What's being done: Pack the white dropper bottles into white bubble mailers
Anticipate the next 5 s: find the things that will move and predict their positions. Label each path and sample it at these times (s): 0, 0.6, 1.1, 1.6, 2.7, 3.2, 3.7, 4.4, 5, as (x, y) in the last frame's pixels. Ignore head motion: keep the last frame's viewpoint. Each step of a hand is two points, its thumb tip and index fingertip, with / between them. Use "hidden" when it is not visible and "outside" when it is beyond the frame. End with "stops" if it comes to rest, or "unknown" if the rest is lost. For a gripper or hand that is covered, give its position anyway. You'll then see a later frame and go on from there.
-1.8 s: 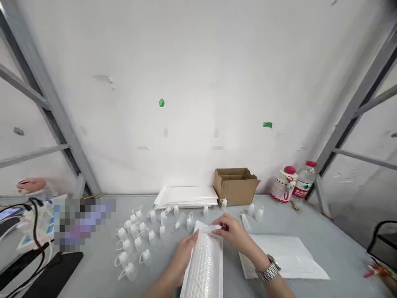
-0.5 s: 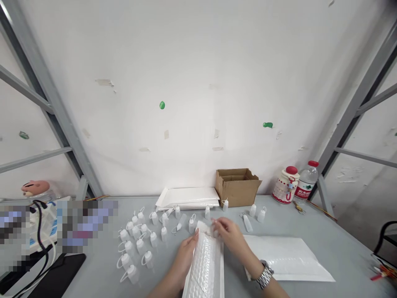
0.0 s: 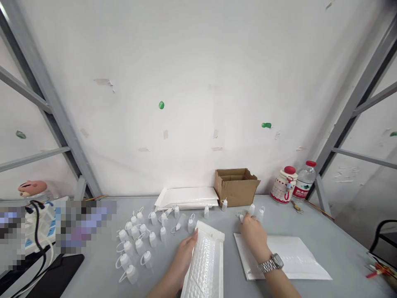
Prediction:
white bubble mailer: (205, 262) (205, 265) (206, 266) (205, 266) (204, 263) (207, 259) (209, 261) (208, 266) (253, 259)
white dropper bottle: (243, 219) (214, 225) (212, 225) (205, 231) hidden hidden hidden hidden hidden
right hand: (245, 223)/(242, 221) (212, 223)/(210, 219) (209, 224)/(209, 227) (207, 227)/(207, 232) (209, 226)/(208, 230) (210, 226)/(214, 234) (212, 228)/(207, 225) (217, 229)/(222, 241) unknown

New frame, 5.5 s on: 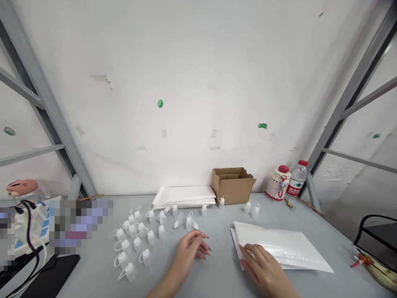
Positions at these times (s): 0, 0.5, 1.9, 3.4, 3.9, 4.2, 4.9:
white bubble mailer: (282, 247) (282, 246) (280, 237) stops
white bubble mailer: (184, 195) (184, 195) (184, 195) (200, 249) (210, 247) (228, 233) (205, 253)
left hand: (204, 231)/(207, 239) (205, 231)/(208, 239) (207, 233)/(208, 233) (184, 220)/(198, 217) (196, 224)/(199, 220) (200, 236)/(207, 224) (204, 238)/(203, 237)
right hand: (247, 259)/(239, 249) (254, 263)/(254, 236) (222, 191)/(214, 182) unknown

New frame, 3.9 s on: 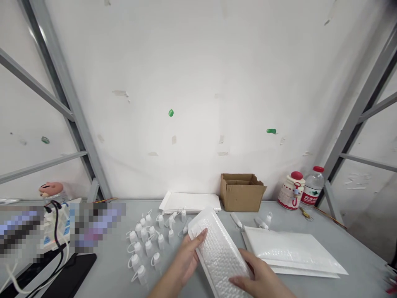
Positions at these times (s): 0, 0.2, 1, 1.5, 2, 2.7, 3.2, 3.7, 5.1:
white bubble mailer: (220, 255) (239, 241) (214, 261) (213, 263) (210, 267) (210, 269) (213, 266) (210, 266) (214, 265)
white dropper bottle: (237, 221) (237, 221) (235, 218) (224, 214) (232, 243) hidden hidden hidden hidden
white dropper bottle: (261, 223) (261, 223) (261, 223) (261, 223) (261, 223) (261, 223) (258, 220) (229, 226) hidden
left hand: (206, 230)/(208, 226) (209, 242)/(217, 230) (214, 244)/(213, 244) (215, 248)/(213, 245) (219, 253)/(215, 249) (213, 239)/(212, 254) (212, 238)/(213, 255) (210, 234)/(211, 250) (212, 237)/(211, 253)
right hand: (234, 273)/(226, 251) (252, 270)/(237, 245) (239, 220)/(239, 220) (230, 216)/(230, 218) (234, 246)/(235, 245) (212, 242)/(222, 258) (261, 222)/(260, 223) (219, 232)/(223, 230) (224, 223)/(226, 236)

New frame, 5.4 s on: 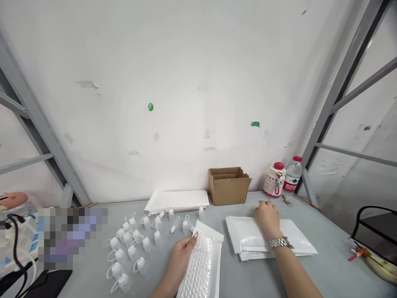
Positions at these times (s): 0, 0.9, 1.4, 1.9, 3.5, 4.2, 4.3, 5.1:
white bubble mailer: (270, 234) (270, 234) (270, 234) (270, 234) (270, 234) (270, 234) (270, 234) (274, 207)
white bubble mailer: (267, 255) (267, 255) (267, 255) (267, 255) (267, 255) (267, 255) (267, 255) (250, 225)
white bubble mailer: (202, 262) (200, 263) (198, 262) (196, 257) (279, 215) (256, 223) (256, 221) (244, 207)
white dropper bottle: (262, 207) (206, 219) (200, 226) hidden hidden hidden hidden hidden
left hand: (199, 235)/(199, 251) (198, 233)/(202, 246) (196, 232)/(202, 243) (192, 228)/(198, 236) (189, 221)/(196, 235) (191, 224)/(200, 240) stops
right hand: (257, 207)/(255, 205) (205, 223)/(205, 212) (202, 227)/(202, 225) (206, 221)/(207, 212) (270, 226)/(270, 217) (279, 254)/(247, 226) (277, 246)/(246, 222) (257, 222)/(241, 199)

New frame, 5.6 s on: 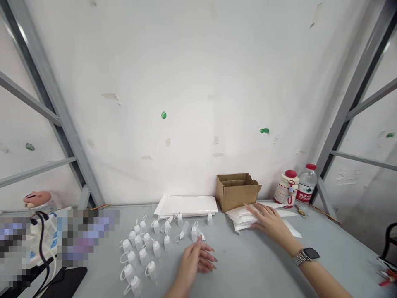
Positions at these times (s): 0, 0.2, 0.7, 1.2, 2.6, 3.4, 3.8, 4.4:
white bubble mailer: (285, 214) (287, 218) (265, 218) stops
white bubble mailer: (186, 205) (186, 205) (186, 205) (186, 205) (224, 275) (206, 273) (208, 274) (209, 274)
white dropper bottle: (210, 219) (210, 219) (210, 219) (210, 219) (210, 219) (211, 226) (209, 231) (200, 241)
left hand: (203, 231)/(212, 251) (202, 231)/(211, 250) (203, 232)/(211, 251) (204, 233)/(211, 251) (216, 255)/(214, 254) (199, 233)/(198, 249) (199, 235)/(204, 244) (196, 234)/(199, 241)
right hand: (252, 222)/(246, 205) (254, 228)/(254, 205) (282, 234)/(274, 232) (256, 225)/(252, 226) (256, 280)/(261, 290) (218, 227)/(214, 226) (209, 238)/(207, 227) (210, 246)/(202, 240)

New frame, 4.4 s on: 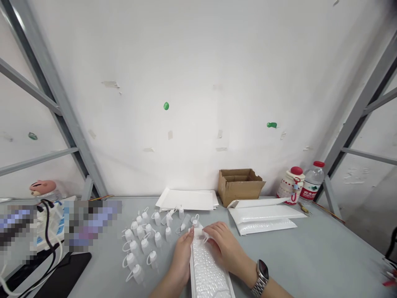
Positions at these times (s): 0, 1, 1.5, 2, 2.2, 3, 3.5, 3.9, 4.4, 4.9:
white bubble mailer: (210, 265) (207, 266) (209, 267) (210, 267) (210, 267) (204, 266) (204, 270) (208, 273) (207, 267) (206, 266)
white dropper bottle: hidden hidden (202, 229) (207, 222) (206, 235) hidden hidden hidden hidden hidden
white dropper bottle: (195, 222) (195, 222) (195, 222) (195, 222) (195, 222) (195, 222) (195, 222) (195, 222) (202, 225) (207, 228)
white dropper bottle: (184, 225) (184, 225) (184, 225) (184, 225) (184, 225) (184, 225) (186, 224) (188, 224) (194, 218) hidden
right hand: (211, 239)/(203, 233) (202, 241)/(211, 252) (204, 225)/(201, 211) (208, 220)/(204, 220) (205, 232)/(201, 233) (198, 235)/(207, 248) (196, 259)/(203, 253) (198, 262)/(201, 259) (204, 235)/(202, 228) (211, 224)/(211, 222)

